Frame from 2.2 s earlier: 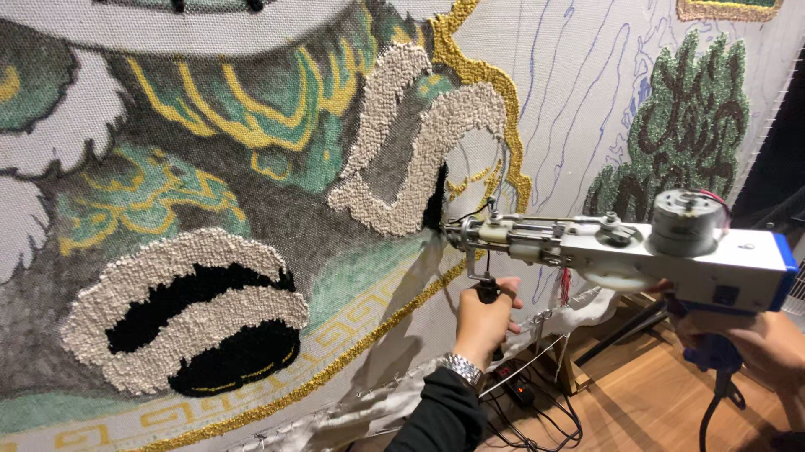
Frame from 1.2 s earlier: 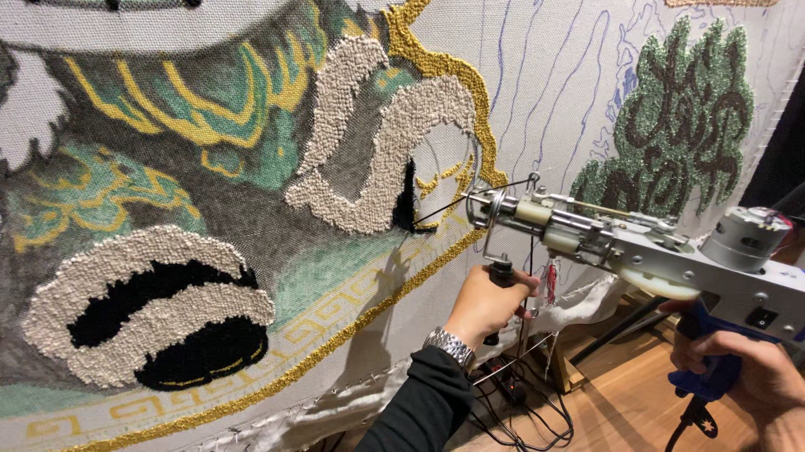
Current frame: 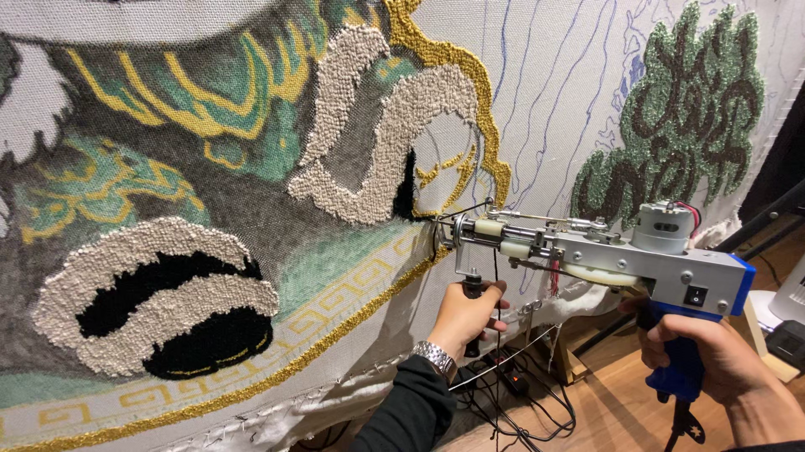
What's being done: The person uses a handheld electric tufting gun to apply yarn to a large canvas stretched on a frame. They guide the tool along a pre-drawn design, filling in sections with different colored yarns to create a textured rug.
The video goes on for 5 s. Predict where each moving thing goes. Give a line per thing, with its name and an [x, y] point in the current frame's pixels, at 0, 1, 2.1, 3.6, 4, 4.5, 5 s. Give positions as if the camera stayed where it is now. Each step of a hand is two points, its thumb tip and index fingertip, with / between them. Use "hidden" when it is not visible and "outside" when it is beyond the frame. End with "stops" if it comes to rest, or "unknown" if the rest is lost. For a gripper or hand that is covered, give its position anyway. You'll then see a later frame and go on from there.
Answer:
silver and blue tufting gun: [616, 261] [626, 262] [603, 254] [620, 265] [632, 272] [619, 267] [576, 262]
left hand: [499, 285]/[504, 291] [509, 295]/[516, 303] [488, 275]/[491, 276] [503, 281]/[504, 279] [510, 287]/[511, 280] [501, 278]/[502, 271] [484, 261]/[478, 265]
right hand: [658, 324]/[628, 309] [676, 326]/[648, 311] [644, 315]/[640, 324] [669, 339]/[671, 316] [680, 346]/[697, 324] [666, 334]/[685, 298] [635, 311]/[630, 265]

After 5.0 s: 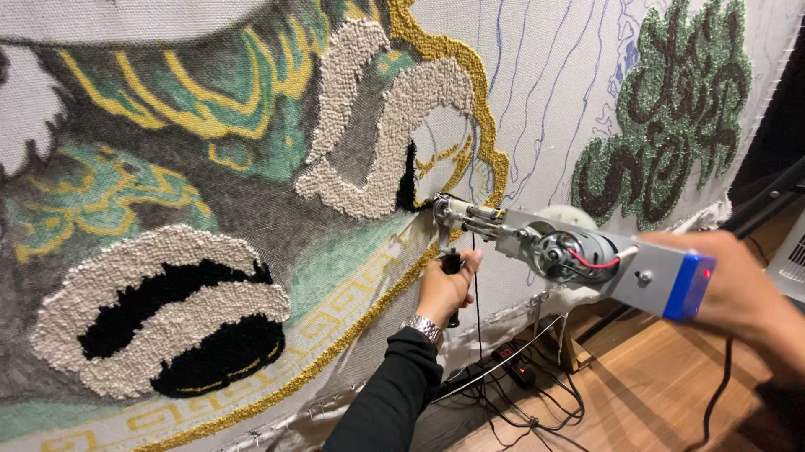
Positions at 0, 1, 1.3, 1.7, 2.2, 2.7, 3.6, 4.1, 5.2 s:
silver and blue tufting gun: [572, 251] [552, 208] [553, 206] [551, 200] [549, 199] [553, 198] [551, 201] stops
left hand: [482, 255]/[475, 260] [466, 241]/[462, 248] [461, 240]/[462, 252] [459, 244]/[460, 238] [453, 247]/[456, 242] [449, 248]/[456, 243] [451, 245]/[451, 250] [448, 244]/[446, 248] [445, 243]/[443, 252]
right hand: [634, 295]/[625, 250] [647, 201]/[601, 153] [640, 219]/[602, 157] [632, 219]/[602, 161] [626, 223]/[607, 172] [615, 228]/[613, 196] [608, 243]/[602, 213] [599, 253]/[593, 218] [592, 264]/[591, 229]

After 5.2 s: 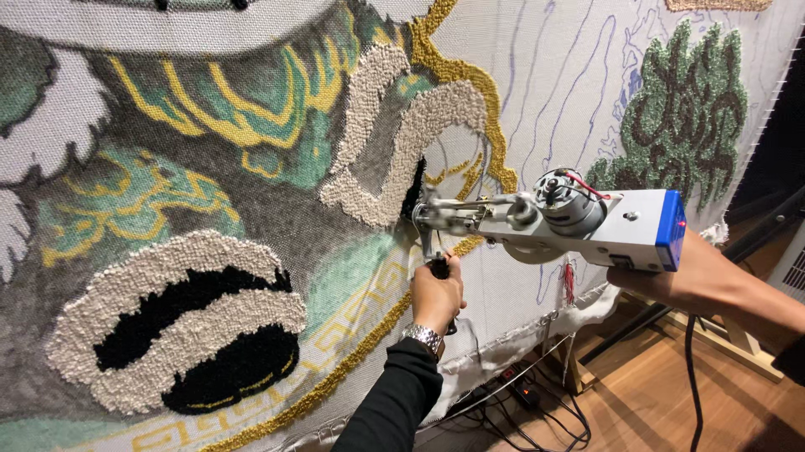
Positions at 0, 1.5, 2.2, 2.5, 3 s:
silver and blue tufting gun: [563, 223] [655, 258] [654, 264] stops
left hand: [458, 259]/[454, 267] [551, 280]/[545, 287] [542, 287]/[542, 292] [540, 297]/[540, 300] [536, 308]/[535, 310]
right hand: [605, 278]/[602, 244] [710, 334]/[669, 314] [702, 337]/[671, 324] stops

